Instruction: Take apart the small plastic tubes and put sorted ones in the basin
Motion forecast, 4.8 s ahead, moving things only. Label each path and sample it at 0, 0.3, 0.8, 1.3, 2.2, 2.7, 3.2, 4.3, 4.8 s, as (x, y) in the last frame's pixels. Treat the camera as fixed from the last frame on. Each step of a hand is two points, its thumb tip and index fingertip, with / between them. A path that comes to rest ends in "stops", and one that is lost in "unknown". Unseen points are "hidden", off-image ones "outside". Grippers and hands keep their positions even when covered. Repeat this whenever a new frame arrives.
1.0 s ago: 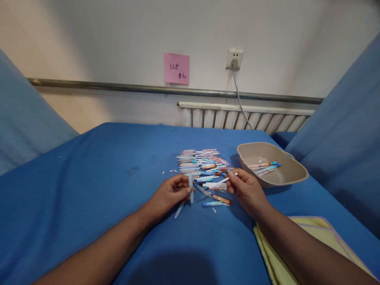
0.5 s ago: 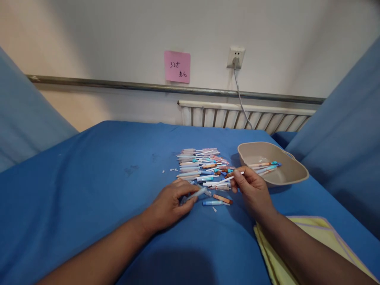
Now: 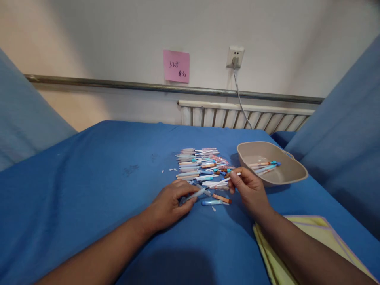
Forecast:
pale blue pen grip barrel: (196, 195) (194, 199) (205, 205) (180, 180) (174, 174) (183, 183) (198, 194) (192, 203) (193, 209)
thin white pen refill: (225, 180) (212, 190) (212, 196) (181, 162) (174, 158) (188, 168) (208, 188) hidden hidden
blue patterned pen tube: (212, 203) (212, 203) (212, 203) (212, 203) (211, 205) (215, 190) (220, 183) (217, 196) (217, 202)
left hand: (197, 199)/(204, 195) (198, 203)/(207, 198) (207, 211)/(211, 214) (184, 178)/(185, 179) (178, 171)/(177, 171) (188, 181)/(187, 183) (199, 199)/(199, 201) (197, 209)/(202, 208) (200, 214)/(205, 213)
right hand: (230, 174)/(229, 180) (220, 186)/(214, 192) (213, 196)/(201, 193) (218, 188)/(214, 187) (216, 206)/(209, 203) (216, 198)/(210, 189) (222, 180)/(222, 179) (212, 200)/(212, 200) (210, 204)/(211, 205)

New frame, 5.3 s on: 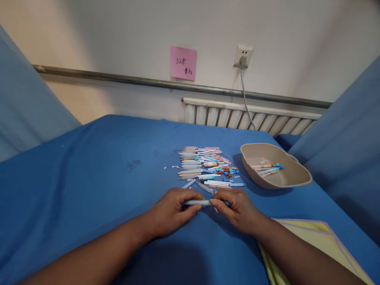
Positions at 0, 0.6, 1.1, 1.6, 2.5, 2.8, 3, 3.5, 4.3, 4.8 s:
pale blue pen grip barrel: (196, 203) (195, 203) (194, 202) (195, 209) (198, 189) (199, 192) (199, 191) (200, 195) stops
blue patterned pen tube: (214, 203) (216, 204) (217, 202) (209, 209) (208, 179) (211, 184) (211, 184) (213, 187) stops
left hand: (201, 208)/(207, 206) (201, 208)/(207, 208) (201, 208)/(206, 208) (204, 215)/(206, 214) (202, 194)/(198, 193) (203, 199)/(199, 196) (202, 198)/(199, 195) (203, 200)/(200, 200) stops
right hand: (212, 204)/(214, 209) (211, 209)/(212, 203) (212, 207)/(213, 206) (208, 211)/(209, 216) (228, 181)/(221, 177) (229, 179)/(224, 178) (227, 180)/(223, 178) (232, 174)/(228, 172) (231, 177)/(226, 175) (230, 177)/(225, 176)

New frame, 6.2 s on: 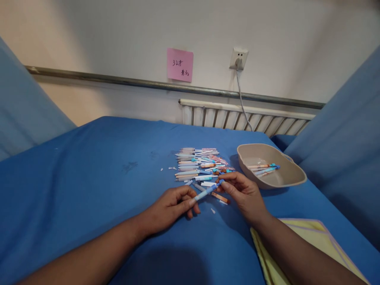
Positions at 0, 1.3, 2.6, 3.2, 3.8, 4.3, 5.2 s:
pale blue pen grip barrel: (197, 198) (198, 202) (267, 152) (252, 165) hidden hidden hidden
blue patterned pen tube: (210, 190) (207, 196) (278, 150) (267, 161) (269, 166) stops
small blue pen end cap: (221, 182) (215, 192) (285, 149) (275, 158) hidden hidden hidden
left hand: (199, 201)/(198, 207) (202, 205)/(204, 209) (274, 156)/(270, 156) (265, 160)/(262, 156) (221, 153)/(216, 155) (183, 172)/(182, 172) (186, 200)/(183, 201)
right hand: (221, 184)/(221, 179) (222, 185)/(208, 192) (209, 201)/(203, 196) (209, 204)/(206, 202) (213, 192)/(210, 194) (226, 178)/(225, 181) (219, 191)/(219, 194)

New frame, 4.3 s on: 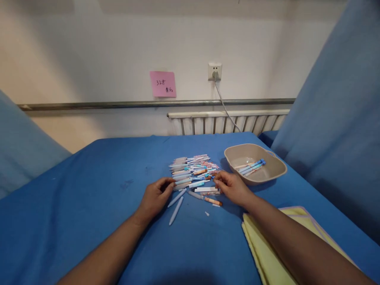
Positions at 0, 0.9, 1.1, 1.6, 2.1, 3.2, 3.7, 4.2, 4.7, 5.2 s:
pale blue pen grip barrel: (176, 211) (176, 211) (177, 206) (179, 207) (181, 212) (182, 204) (179, 197) (179, 198) (192, 211) (190, 212)
thin white pen refill: hidden (203, 191) (203, 191) (203, 191) (204, 192) (205, 194) (203, 190) (199, 194) (199, 206) (202, 197)
left hand: (175, 184)/(176, 184) (180, 209)/(178, 211) (180, 216)/(178, 212) (178, 216)/(181, 212) (179, 217)/(185, 214) (182, 205)/(185, 205) (181, 199)/(183, 199) (181, 200)/(185, 198) (192, 214)/(197, 215) (196, 209)/(195, 215)
right hand: (215, 182)/(215, 185) (210, 195)/(211, 199) (215, 191)/(215, 194) (215, 191)/(216, 197) (214, 193)/(215, 195) (217, 196)/(214, 193) (213, 192)/(210, 192) (210, 200)/(209, 197) (202, 205)/(199, 201) (200, 200)/(200, 202)

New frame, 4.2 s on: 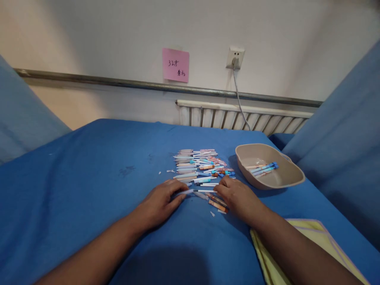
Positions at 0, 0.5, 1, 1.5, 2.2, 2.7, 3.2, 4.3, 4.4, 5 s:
pale blue pen grip barrel: (185, 192) (200, 209) (198, 211) (193, 217) (190, 207) (187, 204) (187, 205) (195, 199) (195, 200) (200, 209)
thin white pen refill: (207, 191) (209, 205) (213, 195) (208, 202) (202, 187) (197, 180) (195, 178) (207, 194) (206, 196) hidden
orange patterned pen tube: (217, 205) (217, 205) (217, 205) (217, 205) (217, 205) (216, 203) (215, 193) (221, 190) (220, 191) (215, 200)
left hand: (187, 195)/(191, 193) (200, 213)/(205, 214) (205, 208)/(203, 214) (204, 210)/(204, 214) (198, 198)/(199, 200) (195, 194)/(195, 195) (194, 191)/(196, 193) (198, 205)/(199, 202) (199, 205)/(200, 202) (203, 210)/(205, 211)
right hand: (217, 198)/(216, 195) (210, 203)/(207, 199) (209, 198)/(208, 200) (209, 197)/(211, 203) (217, 196)/(218, 201) (220, 205)/(216, 203) (217, 196)/(215, 194) (217, 188)/(218, 193) (215, 189)/(217, 194) (209, 204)/(213, 204)

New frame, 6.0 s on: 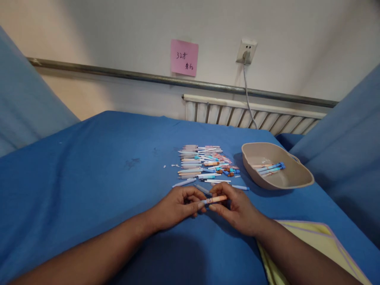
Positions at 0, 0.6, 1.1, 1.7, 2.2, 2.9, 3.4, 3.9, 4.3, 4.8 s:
left hand: (208, 205)/(209, 204) (208, 206)/(208, 205) (208, 207)/(208, 206) (208, 207)/(205, 207) (208, 204)/(206, 204) (208, 206)/(204, 206) (205, 197)/(201, 203) (207, 200)/(204, 204) stops
right hand: (212, 206)/(211, 198) (213, 208)/(211, 205) (211, 209)/(210, 203) (212, 208)/(210, 210) (212, 208)/(210, 209) (211, 206)/(211, 209) (215, 198)/(213, 200) (217, 196)/(213, 189) (214, 199)/(216, 204) (212, 209)/(211, 210)

